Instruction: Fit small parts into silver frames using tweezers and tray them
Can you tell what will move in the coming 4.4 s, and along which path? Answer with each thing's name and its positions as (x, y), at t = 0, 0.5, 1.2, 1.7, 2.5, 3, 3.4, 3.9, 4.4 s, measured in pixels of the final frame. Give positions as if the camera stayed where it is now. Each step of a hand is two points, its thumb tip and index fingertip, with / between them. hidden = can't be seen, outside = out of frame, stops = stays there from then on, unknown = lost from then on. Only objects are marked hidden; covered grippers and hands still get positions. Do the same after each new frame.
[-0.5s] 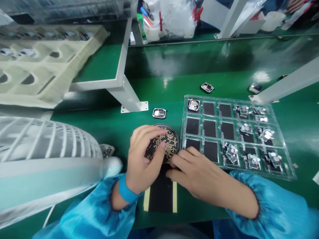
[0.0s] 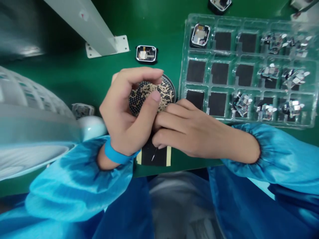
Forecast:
black tweezers: (156, 151) (180, 113) (184, 84) (206, 74) (191, 101) (194, 104) (216, 114) (208, 99) (198, 101)
silver watch frame: (147, 54) (147, 54) (147, 54) (147, 54) (146, 107) (136, 110) (149, 119) (149, 118) (141, 127)
left hand: (160, 97)/(164, 73) (175, 155)/(173, 104) (151, 85)/(150, 85) (155, 63)/(142, 36) (157, 119)/(153, 89) (145, 121)/(140, 88) (157, 133)/(158, 100) (155, 131)/(156, 98) (143, 121)/(150, 110)
right hand: (165, 139)/(160, 137) (196, 125)/(190, 118) (243, 62)/(225, 56) (248, 26)/(221, 57) (182, 123)/(180, 113) (178, 116)/(177, 107) unknown

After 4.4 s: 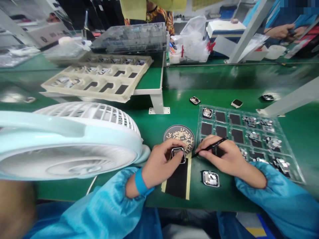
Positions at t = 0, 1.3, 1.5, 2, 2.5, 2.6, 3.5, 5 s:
black tweezers: (209, 147) (211, 125) (216, 139) (204, 147) (219, 153) (219, 158) (212, 163) (281, 118)
silver watch frame: (178, 155) (177, 157) (177, 157) (179, 170) (183, 169) (182, 168) (183, 168) (181, 157)
right hand: (201, 155)/(200, 151) (201, 133)/(201, 130) (205, 145)/(205, 141) (197, 155)/(197, 149) (207, 158)/(209, 156) (206, 164)/(208, 161) (200, 168)/(200, 165) (266, 115)/(257, 125)

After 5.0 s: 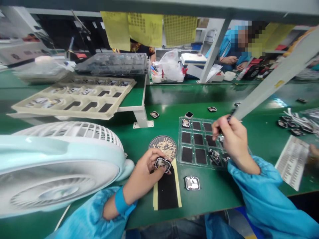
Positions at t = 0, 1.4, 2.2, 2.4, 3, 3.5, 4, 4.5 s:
black tweezers: (227, 122) (181, 150) (179, 148) (180, 149) (179, 150) (178, 152) (183, 149) (177, 160)
silver watch frame: (162, 165) (161, 155) (165, 156) (165, 156) (165, 157) stops
left hand: (168, 165)/(165, 157) (154, 148)/(162, 147) (167, 161)/(166, 146) (167, 161)/(166, 148) (168, 163)/(168, 148) (169, 160)/(171, 154) (166, 161)/(170, 156) (163, 162)/(170, 155)
right hand: (218, 121)/(216, 129) (169, 161)/(173, 161) (168, 157)/(174, 160) (168, 158)/(173, 155) (168, 162)/(170, 151) (167, 160)/(172, 158) (173, 156)/(172, 151) (174, 162)/(168, 158)

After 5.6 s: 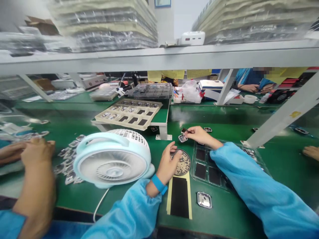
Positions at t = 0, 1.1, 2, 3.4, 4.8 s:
black tweezers: (186, 130) (191, 127) (210, 141) hidden hidden
silver watch frame: (183, 137) (194, 135) (223, 151) (138, 109) (117, 119)
left hand: (179, 153)/(177, 145) (153, 132)/(149, 129) (155, 126)/(151, 127) (128, 116)/(128, 116) (85, 203)/(92, 194)
right hand: (184, 136)/(184, 136) (190, 130)/(192, 133) (207, 141)/(204, 143) (153, 106)/(157, 106) (189, 132)/(193, 129)

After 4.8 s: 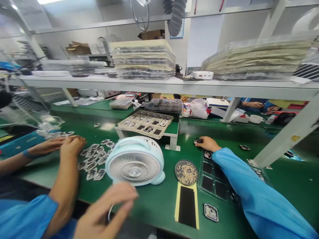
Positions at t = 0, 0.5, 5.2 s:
black tweezers: hidden (208, 141) (222, 159)
left hand: (126, 188)/(131, 181) (137, 144)/(136, 143) (172, 131)/(167, 127)
right hand: (196, 145)/(200, 143) (203, 147)/(206, 141) (219, 157)/(216, 162)

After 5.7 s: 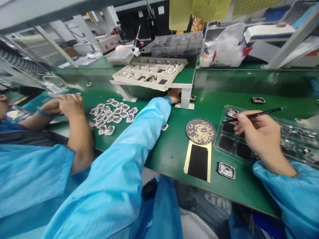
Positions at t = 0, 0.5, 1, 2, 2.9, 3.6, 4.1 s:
black tweezers: (255, 115) (253, 116) (230, 135) (234, 142) (231, 149) (230, 150) (230, 145)
silver watch frame: (192, 98) (176, 95) (196, 125) (199, 155) stops
left hand: (188, 97)/(185, 95) (179, 99)/(175, 97) (201, 121)/(203, 115) (204, 148)/(205, 145) stops
right hand: (238, 114)/(238, 114) (238, 119)/(237, 118) (218, 139)/(218, 137) (221, 146)/(221, 141) (214, 150)/(212, 145) (214, 150)/(211, 145) (215, 151)/(216, 143)

